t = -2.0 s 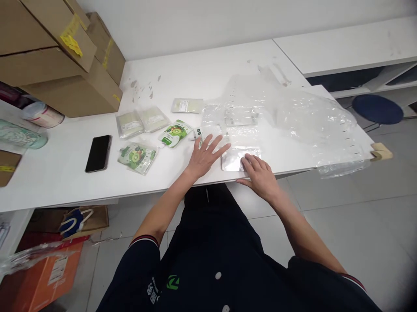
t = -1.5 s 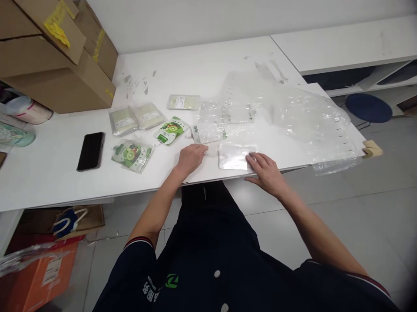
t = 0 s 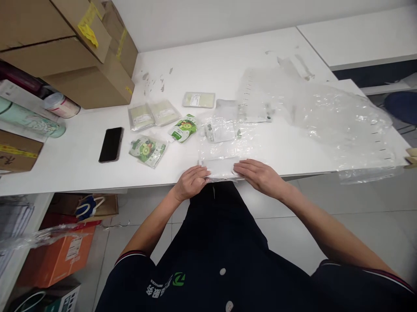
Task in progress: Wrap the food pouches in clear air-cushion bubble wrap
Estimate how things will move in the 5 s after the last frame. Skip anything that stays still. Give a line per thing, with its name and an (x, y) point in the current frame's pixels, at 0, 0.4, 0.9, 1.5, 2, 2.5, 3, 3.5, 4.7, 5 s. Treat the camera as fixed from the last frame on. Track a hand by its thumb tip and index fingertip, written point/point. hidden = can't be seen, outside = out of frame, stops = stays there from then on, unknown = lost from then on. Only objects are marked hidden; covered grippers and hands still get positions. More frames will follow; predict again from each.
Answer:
silver foil pouch: (220, 168) (217, 154) (215, 154) (206, 147) (211, 149) (203, 159) (195, 135) (226, 146) (280, 133) (280, 133)
clear air-cushion wrap sheet: (225, 146) (222, 143) (222, 143) (211, 142) (214, 145) (203, 157) (195, 135) (227, 144) (280, 133) (280, 133)
green and white spout pouch: (222, 131) (222, 131) (222, 131) (222, 131) (222, 131) (222, 131) (222, 131) (222, 131) (213, 146) (203, 185)
clear air-cushion wrap sheet: (264, 93) (264, 93) (264, 93) (264, 93) (264, 93) (264, 93) (264, 93) (264, 93) (261, 95) (179, 151)
left hand: (208, 180)/(202, 183) (200, 144)/(197, 136) (204, 153)/(208, 148) (196, 149)/(188, 152) (212, 139)/(201, 141) (202, 150)/(196, 150) (191, 148)/(187, 158) (221, 150)/(218, 147) (202, 154)/(209, 152) (183, 184)/(189, 179)
right hand: (242, 176)/(232, 169) (229, 145)/(232, 148) (232, 161)/(221, 156) (210, 133)/(209, 133) (222, 138)/(220, 129) (211, 150)/(205, 143) (207, 137)/(209, 134) (241, 148)/(239, 150) (254, 100)/(248, 95) (230, 150)/(219, 152)

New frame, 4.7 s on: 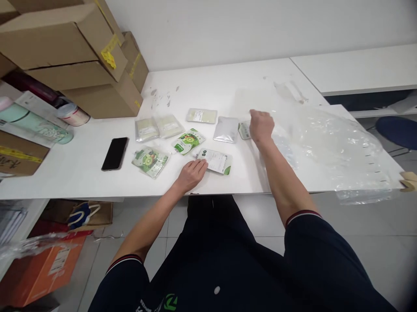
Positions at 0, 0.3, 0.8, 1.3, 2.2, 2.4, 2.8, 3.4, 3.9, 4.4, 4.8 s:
green and white spout pouch: (214, 161) (202, 200) (191, 171) (199, 190) (193, 193) (195, 189) (208, 169) (212, 171) (212, 165) (212, 164) (208, 166)
clear air-cushion wrap sheet: (259, 117) (180, 165) (203, 178) (221, 173) (213, 166) (212, 164) (218, 157) (223, 157) (215, 159) (215, 159) (208, 163)
left hand: (203, 168)/(209, 166) (183, 197)/(188, 193) (170, 175)/(172, 167) (183, 190)/(188, 188) (176, 194)/(186, 191) (177, 187)/(188, 188) (200, 157)/(204, 155) (192, 169)/(207, 165) (203, 155)/(203, 150) (212, 157)/(210, 144) (215, 158)/(210, 152)
right hand: (252, 120)/(247, 115) (229, 166)/(219, 167) (241, 169)/(231, 168) (251, 144)/(248, 151) (210, 205)/(202, 182) (202, 202)/(197, 190) (214, 165)/(218, 165) (219, 190)/(216, 172) (227, 160)/(227, 164) (222, 155)/(229, 150) (219, 149)/(224, 155)

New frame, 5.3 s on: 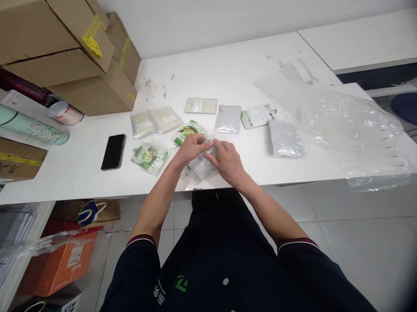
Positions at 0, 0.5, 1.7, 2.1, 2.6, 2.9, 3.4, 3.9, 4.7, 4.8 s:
green and white spout pouch: (203, 164) (227, 171) (251, 150) stops
clear air-cushion wrap sheet: (203, 162) (227, 169) (251, 150) stops
green kiwi spout pouch: (188, 133) (188, 133) (188, 133) (188, 133) (187, 135) (191, 132) (257, 119) (193, 172) (194, 178) (191, 174)
clear bubble wrap sheet: (284, 92) (284, 92) (284, 87) (265, 83) (141, 119) (69, 107) (198, 147) (197, 148) stops
left hand: (216, 143)/(203, 147) (242, 152)/(240, 154) (249, 157)/(254, 153) (224, 126)/(230, 124) (117, 115)/(110, 106) (93, 113)/(85, 99) (188, 158)/(177, 152) (173, 182)/(162, 160) (173, 187)/(182, 180) (173, 181)/(180, 177)
right hand: (209, 150)/(211, 141) (243, 162)/(244, 164) (309, 87)/(301, 100) (319, 73)/(282, 98) (183, 152)/(181, 141) (197, 137)/(196, 139) (272, 105)/(262, 110) (183, 190)/(180, 176) (211, 189)/(195, 174) (210, 179)/(199, 170)

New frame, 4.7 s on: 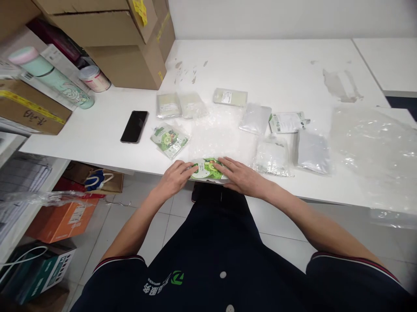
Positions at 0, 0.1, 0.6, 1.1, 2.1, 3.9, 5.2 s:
green kiwi spout pouch: (210, 169) (208, 164) (214, 151) (217, 151) (208, 143) (203, 131) (202, 134)
clear bubble wrap sheet: (218, 141) (217, 140) (215, 135) (218, 140) (212, 138) (206, 131) (203, 134)
clear air-cushion wrap sheet: (377, 163) (377, 163) (377, 163) (377, 163) (377, 163) (401, 162) (214, 141)
left hand: (188, 173)/(198, 168) (190, 167)/(197, 165) (195, 140)/(195, 144) (201, 158)/(216, 146) (218, 137)/(206, 124) (226, 150)/(229, 145) (175, 165)/(175, 162)
right hand: (224, 183)/(212, 165) (227, 174)/(217, 163) (223, 140)/(231, 145) (229, 160)/(220, 147) (221, 124)/(225, 121) (355, 173)/(373, 158) (242, 126)/(233, 108)

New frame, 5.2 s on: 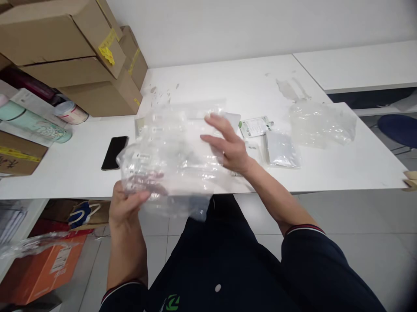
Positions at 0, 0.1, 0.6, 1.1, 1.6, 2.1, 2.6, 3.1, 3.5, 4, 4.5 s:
silver foil pouch: hidden hidden (226, 124) (224, 108) (187, 165) (190, 163) (181, 161) (183, 143) (180, 142) (183, 126) (184, 127)
clear air-cushion wrap sheet: (179, 160) (181, 117) (187, 149) (182, 153) (179, 150) (182, 147) (181, 143) (180, 133) (179, 132) (182, 125) (183, 125)
left hand: (151, 187)/(153, 184) (164, 168)/(163, 170) (178, 174)/(167, 167) (179, 176)/(175, 181) (181, 180)/(179, 175) (178, 172)/(174, 178) (178, 168)/(177, 162) (171, 138)/(165, 132) (173, 136)/(174, 140) (173, 130)/(169, 136) (174, 129)/(173, 118)
right hand: (209, 140)/(198, 127) (213, 128)/(212, 105) (224, 134)/(223, 134) (235, 114)/(229, 115) (200, 158)/(202, 160) (198, 177)/(192, 165) (200, 157)/(189, 159) (189, 137)/(188, 131) (199, 144)/(189, 141) (192, 124)/(192, 123) (192, 123)/(194, 120)

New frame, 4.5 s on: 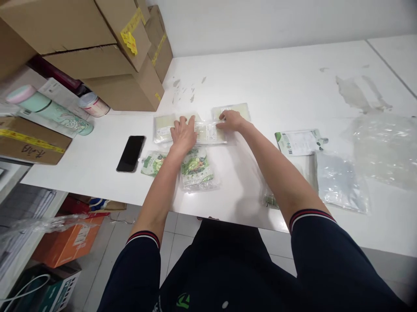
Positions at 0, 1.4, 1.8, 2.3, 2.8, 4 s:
silver foil pouch: (207, 133) (235, 152) (240, 176) (238, 177) (237, 177) (235, 161)
clear air-cushion wrap sheet: (207, 131) (238, 150) (240, 176) (238, 177) (237, 177) (235, 161)
left hand: (196, 134)/(196, 121) (234, 135)/(226, 142) (236, 163)/(248, 142) (237, 164)/(240, 152) (237, 159)/(238, 148) (233, 141)/(236, 142)
right hand: (217, 128)/(220, 123) (270, 146)/(259, 142) (274, 151)/(275, 136) (258, 164)/(256, 153) (258, 161)/(256, 163) (361, 139)/(405, 122)

